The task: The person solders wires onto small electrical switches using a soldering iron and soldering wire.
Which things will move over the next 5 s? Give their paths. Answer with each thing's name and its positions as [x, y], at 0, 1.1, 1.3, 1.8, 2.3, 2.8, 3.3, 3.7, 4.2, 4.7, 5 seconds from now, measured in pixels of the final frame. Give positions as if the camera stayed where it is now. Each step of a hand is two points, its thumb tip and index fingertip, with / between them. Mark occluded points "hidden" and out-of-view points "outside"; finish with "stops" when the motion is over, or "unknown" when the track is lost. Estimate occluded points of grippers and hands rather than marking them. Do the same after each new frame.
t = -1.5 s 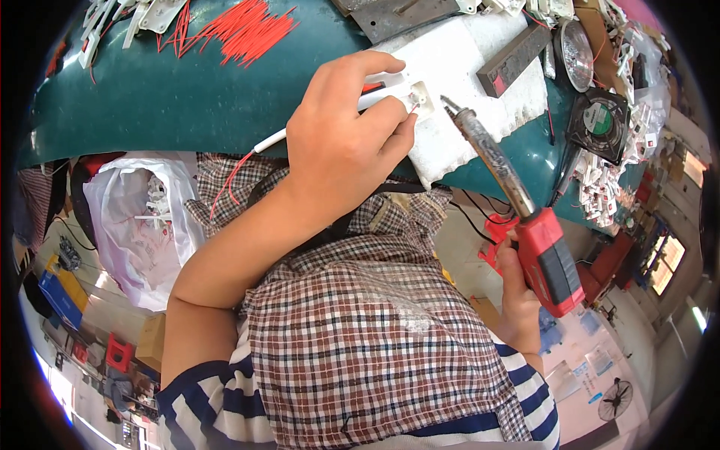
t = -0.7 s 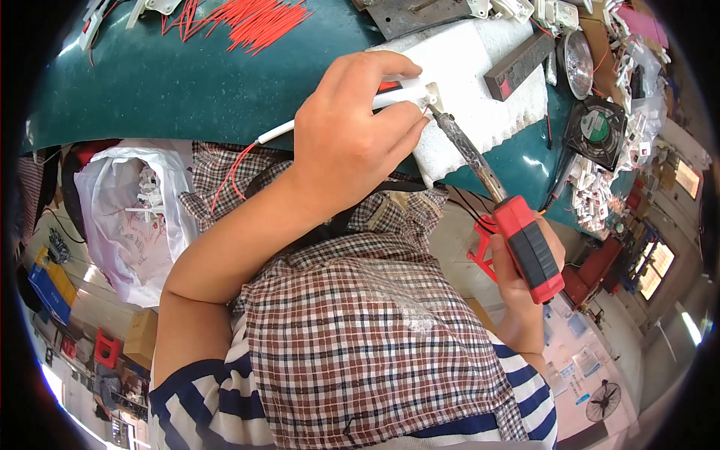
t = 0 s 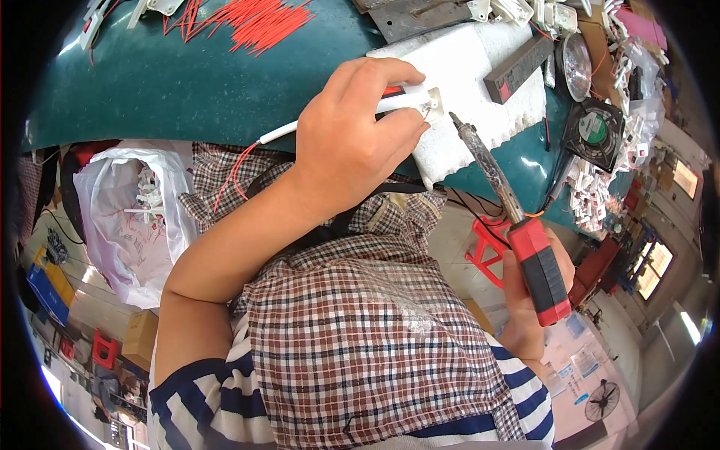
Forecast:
red soldering gun: [522, 227] [564, 223] [573, 208] [576, 189] [562, 179] [559, 180] [556, 182] [559, 187] [560, 182] [563, 175] [561, 176]
white switch assembly with stem and red wires: hidden [179, 145] [137, 213] hidden hidden hidden hidden hidden hidden hidden hidden
right hand: [507, 249]/[518, 242] [532, 239]/[538, 236] [538, 224]/[542, 222] [558, 188]/[548, 185] [548, 184]/[537, 183] [548, 189]/[537, 187] [547, 192]/[535, 189] [548, 190]/[537, 188] [548, 189]/[536, 185] [551, 183]/[542, 180] [551, 183]/[541, 181]

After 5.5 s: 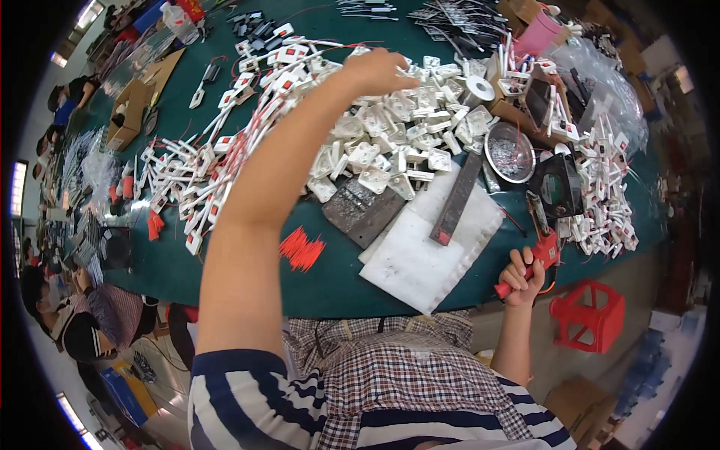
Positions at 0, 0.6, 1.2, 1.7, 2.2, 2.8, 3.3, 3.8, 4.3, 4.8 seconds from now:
heap of white plastic housings: [388, 121] [396, 134] [361, 151] [350, 160] [371, 158] [374, 160] [346, 164] [378, 154] [378, 154] [403, 146]
left hand: [419, 91]/[403, 69] [425, 121]/[421, 86] [366, 140]/[379, 105] [318, 215]/[332, 184] [353, 183]/[360, 157] [387, 85]/[383, 61] [345, 129]/[353, 114] [369, 66]/[377, 59] [405, 77]/[397, 76] [452, 72]/[437, 60]
right hand: [539, 260]/[530, 263] [536, 265]/[526, 267] [537, 261]/[529, 263] [538, 258]/[531, 260] [536, 259]/[528, 262] [533, 269]/[523, 271] [532, 267]/[524, 269] [530, 269]/[521, 270] stops

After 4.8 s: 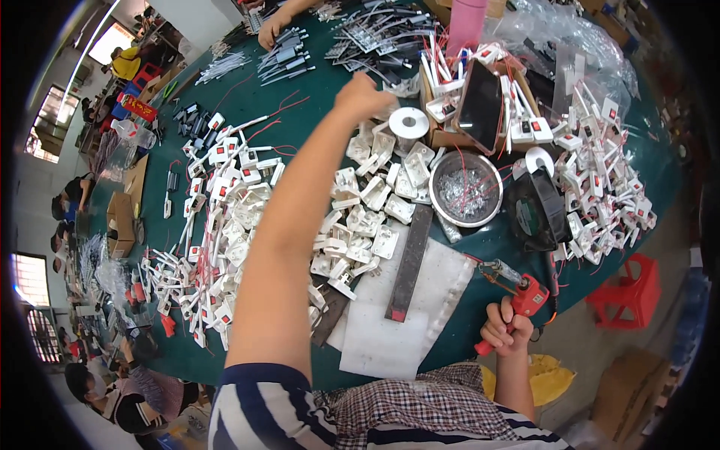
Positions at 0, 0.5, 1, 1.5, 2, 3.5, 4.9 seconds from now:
heap of white plastic housings: [354, 208] [345, 221] [313, 244] [338, 247] [338, 238] [289, 218] [320, 242]
left hand: [388, 102]/[370, 93] [386, 142]/[372, 124] [307, 215]/[313, 196] [403, 204]/[407, 155] [399, 183]/[398, 149] [442, 153]/[438, 149] [383, 241]/[389, 206]

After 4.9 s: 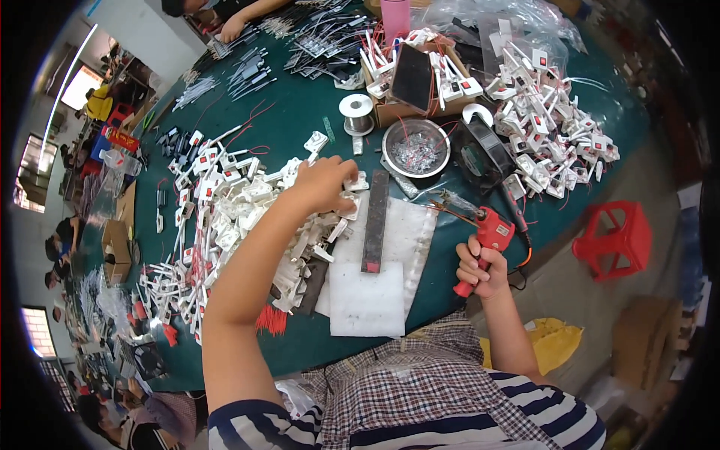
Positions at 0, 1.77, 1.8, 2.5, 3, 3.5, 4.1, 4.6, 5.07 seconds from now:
red soldering gun: [493, 229] [496, 221] [496, 220] [495, 224] [497, 224] [496, 220] [497, 227] [467, 222] [492, 219]
white plastic switch housing: [316, 142] [316, 142] [316, 142] [317, 152] [288, 165] hidden hidden hidden hidden
heap of white plastic housings: [298, 225] [269, 234] [270, 232] [281, 241] [281, 241] [275, 237] stops
left hand: [353, 212]/[353, 181] [245, 252]/[231, 239] [246, 250]/[232, 237] [317, 174]/[317, 144] [267, 192]/[269, 164] [249, 216]/[238, 194] [351, 324]/[362, 312] [338, 334]/[344, 324] [206, 245]/[187, 234]
right hand: [486, 249]/[478, 253] [491, 240]/[485, 243] [491, 240]/[485, 244] [490, 244]/[483, 248] [490, 242]/[484, 246] [489, 236]/[485, 241] [485, 243]/[478, 238] [441, 247]/[442, 228] [480, 240]/[475, 227]

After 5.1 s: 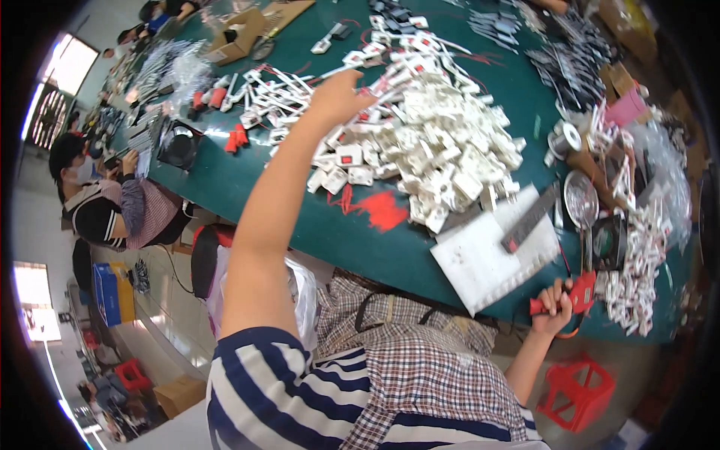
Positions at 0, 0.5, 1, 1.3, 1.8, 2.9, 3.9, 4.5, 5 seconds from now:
bunch of white stemmed switches with red wires: [279, 99] [279, 99] [281, 98] [288, 97] [299, 91] [305, 90] [529, 105] [523, 200] [519, 179]
left hand: [376, 102]/[360, 77] [261, 76]/[238, 88] [272, 75]/[247, 90] [299, 74]/[279, 85] [324, 80]/[283, 69] [317, 87]/[308, 81] [509, 129]/[538, 118] [519, 194]/[547, 185] [333, 42]/[320, 39]

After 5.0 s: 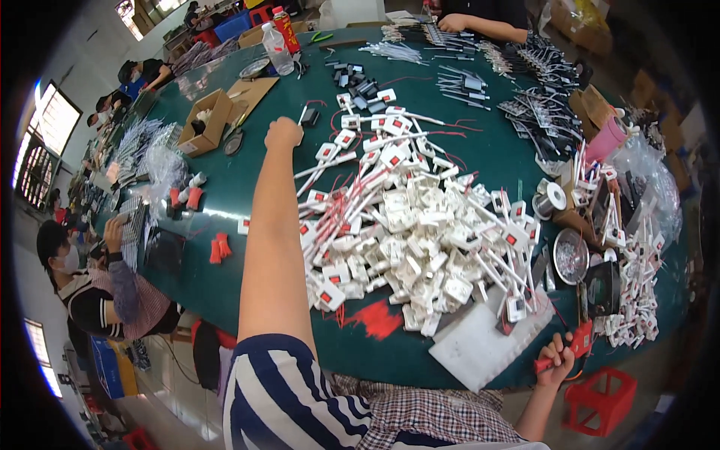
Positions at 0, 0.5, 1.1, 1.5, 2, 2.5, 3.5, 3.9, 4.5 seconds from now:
bunch of white stemmed switches with red wires: hidden [309, 89] [395, 99] [417, 124] [426, 144] [505, 171] [497, 229] stops
small bunch of white stemmed switches: hidden hidden hidden [348, 104] [348, 104] [348, 104] [344, 107] [359, 89] [363, 64]
left hand: [302, 127]/[289, 125] [325, 107]/[314, 109] [406, 117]/[390, 110] [410, 145]/[417, 125] [410, 143]/[423, 134] [499, 180]/[513, 181] [356, 120]/[339, 119] [359, 109]/[349, 103] [358, 80]/[346, 81]

